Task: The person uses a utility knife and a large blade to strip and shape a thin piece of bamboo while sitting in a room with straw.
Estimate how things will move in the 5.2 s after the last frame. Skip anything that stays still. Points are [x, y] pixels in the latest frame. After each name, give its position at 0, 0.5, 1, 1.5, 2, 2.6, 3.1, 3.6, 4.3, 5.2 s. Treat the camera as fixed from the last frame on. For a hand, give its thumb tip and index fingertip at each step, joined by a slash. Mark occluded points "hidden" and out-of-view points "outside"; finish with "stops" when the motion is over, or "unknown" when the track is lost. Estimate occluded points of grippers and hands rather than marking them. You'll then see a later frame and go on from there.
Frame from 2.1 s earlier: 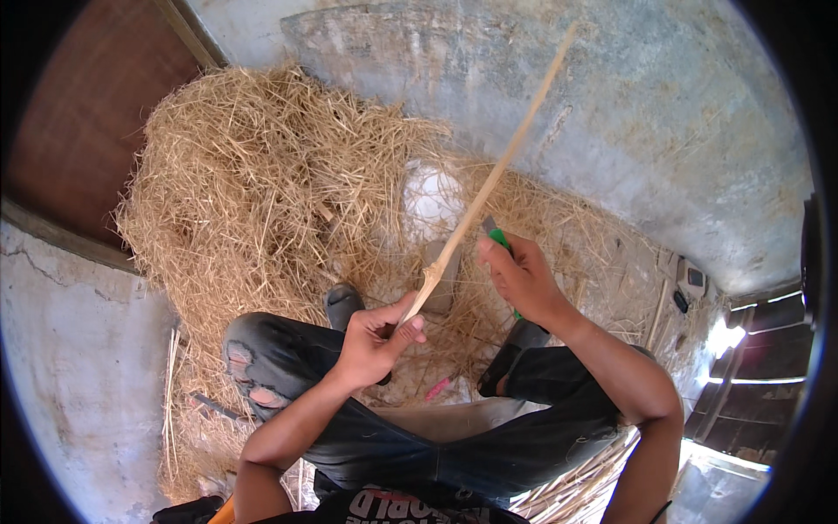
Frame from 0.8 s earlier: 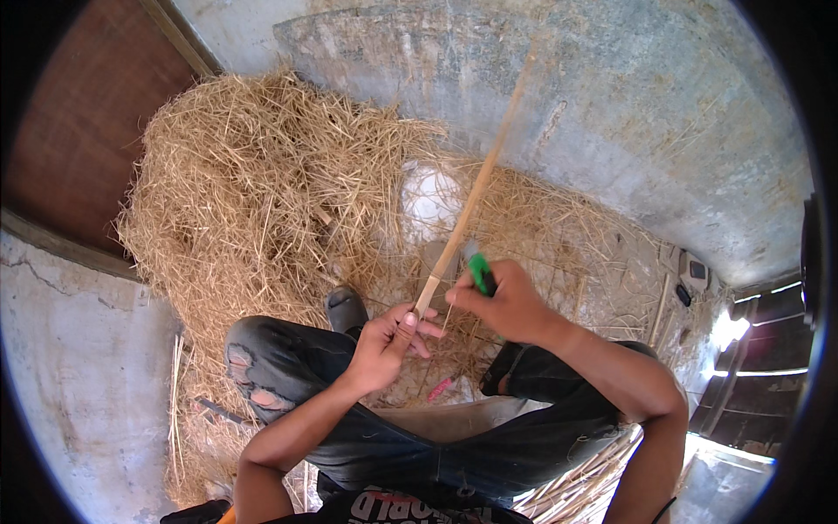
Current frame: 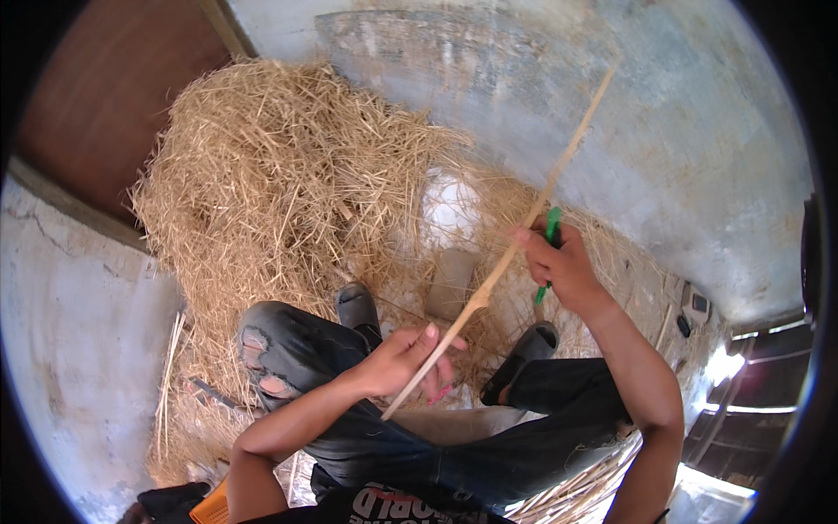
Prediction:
thin bamboo strip: [515, 246] [546, 190] [553, 221] [555, 219] [515, 194] [461, 180] [428, 185] [418, 167] [436, 167] [424, 186]
green utility knife: [550, 238] [548, 208] [557, 245] [559, 240] [521, 219] [465, 235] [455, 247] [520, 224] [545, 320] [534, 289]
large steel machete: [217, 394] [211, 396] [230, 400] [232, 399] [195, 397] [140, 359] [358, 95] [353, 98] [411, 127] [478, 299]
left hand: [432, 330]/[453, 344] [225, 397]/[228, 396] [254, 404]/[253, 418] [251, 404]/[246, 414] [202, 409]/[203, 397] [132, 356]/[125, 349] [421, 155]/[410, 141] [420, 150]/[413, 156] [400, 162]/[437, 165] [425, 148]/[422, 140]
right hand: [522, 233]/[523, 241] [516, 210]/[520, 214] [527, 245]/[537, 253] [527, 241]/[539, 251] [498, 221]/[510, 222] [461, 241]/[463, 236] [452, 254]/[450, 242] [517, 234]/[530, 220] [414, 232]/[426, 225] [520, 269]/[515, 270]

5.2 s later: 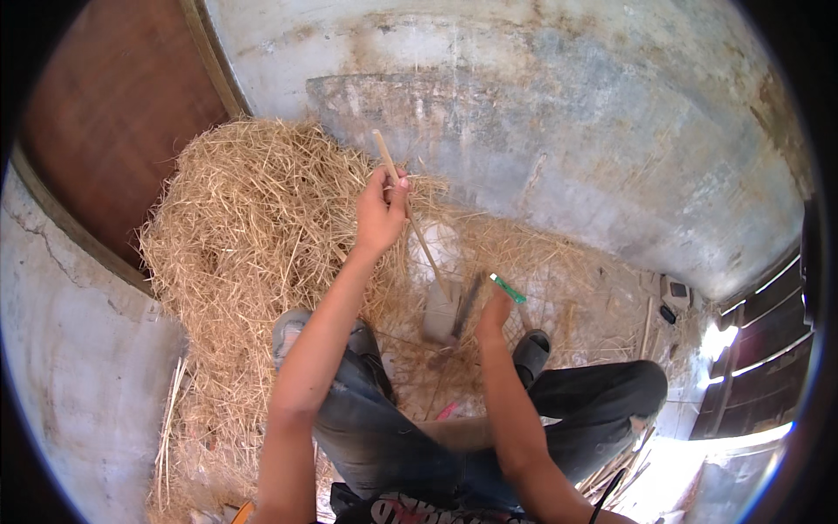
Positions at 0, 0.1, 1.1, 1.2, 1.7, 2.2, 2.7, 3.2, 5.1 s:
thin bamboo strip: [407, 210] [406, 209] [417, 194] [411, 202] [419, 200] [416, 200] [414, 196] [420, 193] [415, 199]
green utility knife: [508, 290] [542, 293] [576, 327] stops
large steel machete: [462, 316] [462, 316] [508, 339] [501, 327] [478, 250] [463, 259] [468, 292] [457, 292] [528, 219]
right hand: [494, 281]/[491, 285] [494, 300]/[502, 305] [488, 356]/[501, 360] [483, 342]/[497, 343] [470, 303]/[476, 295] [460, 304]/[468, 292] [460, 331]/[474, 315] [459, 334]/[472, 321] [477, 293]/[469, 297]

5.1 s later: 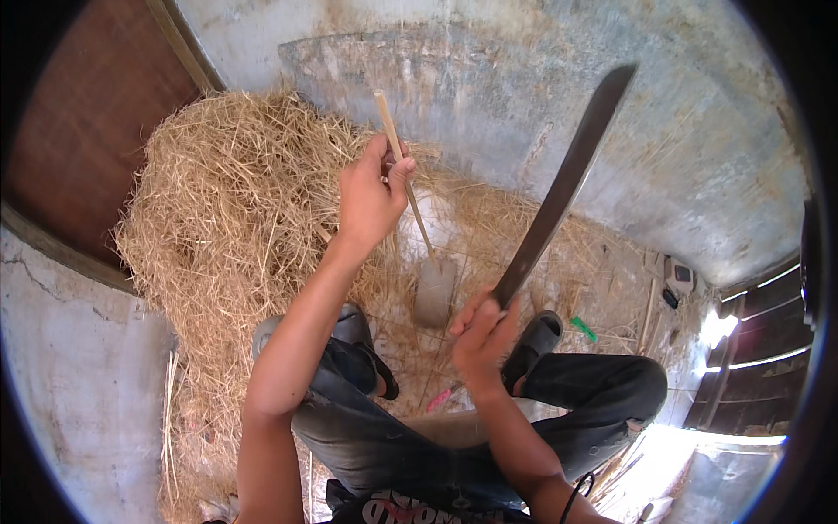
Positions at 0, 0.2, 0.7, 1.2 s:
large steel machete: [550, 216] [452, 292] [460, 271] [479, 244]
right hand: [482, 297]/[471, 298] [452, 325]/[456, 333] [449, 321]/[458, 321] [455, 314]/[460, 315]

